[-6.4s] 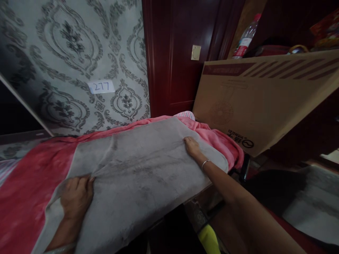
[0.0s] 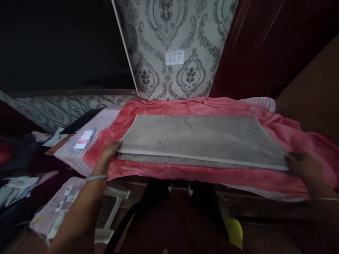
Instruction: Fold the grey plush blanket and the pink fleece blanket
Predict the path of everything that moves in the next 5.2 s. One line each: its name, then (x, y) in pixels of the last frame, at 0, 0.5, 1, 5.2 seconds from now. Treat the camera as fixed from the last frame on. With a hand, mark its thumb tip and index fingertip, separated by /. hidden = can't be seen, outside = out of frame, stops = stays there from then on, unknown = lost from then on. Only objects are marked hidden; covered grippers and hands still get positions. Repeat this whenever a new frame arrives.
right hand: (286, 155)/(286, 156) (273, 151)/(278, 156) (280, 151)/(283, 155) (285, 157)/(290, 160)

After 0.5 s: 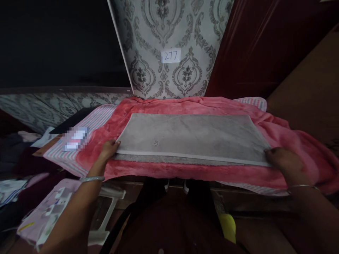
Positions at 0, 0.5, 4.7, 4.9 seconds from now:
right hand: (265, 148)/(269, 153) (271, 148)/(274, 152) (276, 154)/(281, 157) (279, 156)/(286, 156)

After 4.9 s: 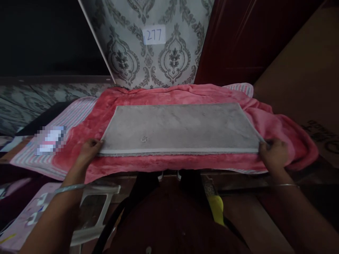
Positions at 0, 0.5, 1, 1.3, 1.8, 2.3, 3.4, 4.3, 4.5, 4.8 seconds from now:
grey plush blanket: (179, 128) (179, 128) (180, 130) (177, 129) (181, 130) (183, 131) (180, 130) (169, 128) (168, 126) (168, 125)
left hand: (102, 142)/(99, 146) (99, 144)/(97, 148) (109, 135)/(107, 132) (160, 127)/(158, 117) (165, 130)/(163, 121) (133, 122)/(127, 118) (136, 119)/(135, 113) (153, 114)/(150, 109) (157, 118)/(154, 112) (157, 117)/(154, 111)
right hand: (261, 141)/(266, 140) (262, 142)/(263, 144) (247, 133)/(253, 129) (184, 127)/(185, 118) (176, 134)/(175, 126) (176, 135)/(175, 126) (176, 135)/(175, 127) (173, 131)/(174, 122) (178, 130)/(178, 120) (227, 125)/(228, 118)

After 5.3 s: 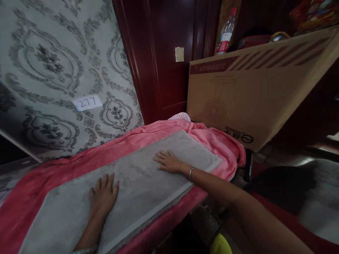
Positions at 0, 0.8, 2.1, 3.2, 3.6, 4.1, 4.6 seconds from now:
grey plush blanket: (138, 185) (141, 187) (151, 182) (149, 191) (146, 196) (147, 193) (144, 193)
left hand: (114, 183)/(112, 175) (115, 184)/(112, 176) (73, 199)/(69, 194) outside outside outside outside
right hand: (159, 165)/(155, 156) (179, 137)/(180, 134) (155, 166)/(153, 159) (171, 185)/(166, 175) (171, 201)/(165, 189) (146, 228)/(139, 217) (147, 231)/(142, 232)

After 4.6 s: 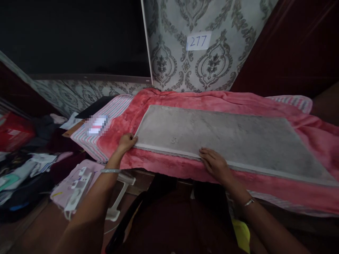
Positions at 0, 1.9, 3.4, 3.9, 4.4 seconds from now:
grey plush blanket: (213, 138) (201, 132) (195, 135) (207, 135) (210, 136)
left hand: (137, 138)/(134, 141) (180, 123)/(179, 115) unknown
right hand: (203, 159)/(198, 157) (254, 124)/(259, 118) (287, 134)/(294, 130) (246, 139)/(248, 131) (243, 145)/(245, 137)

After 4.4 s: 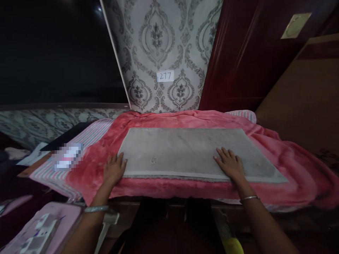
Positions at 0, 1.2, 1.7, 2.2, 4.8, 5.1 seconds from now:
grey plush blanket: (188, 153) (199, 154) (205, 153) (205, 153) (211, 157) (211, 159)
right hand: (216, 157)/(217, 150) (215, 157)/(216, 150) (215, 157)/(216, 150) (189, 140)/(189, 142) (197, 130)/(197, 133) (198, 131)/(198, 133)

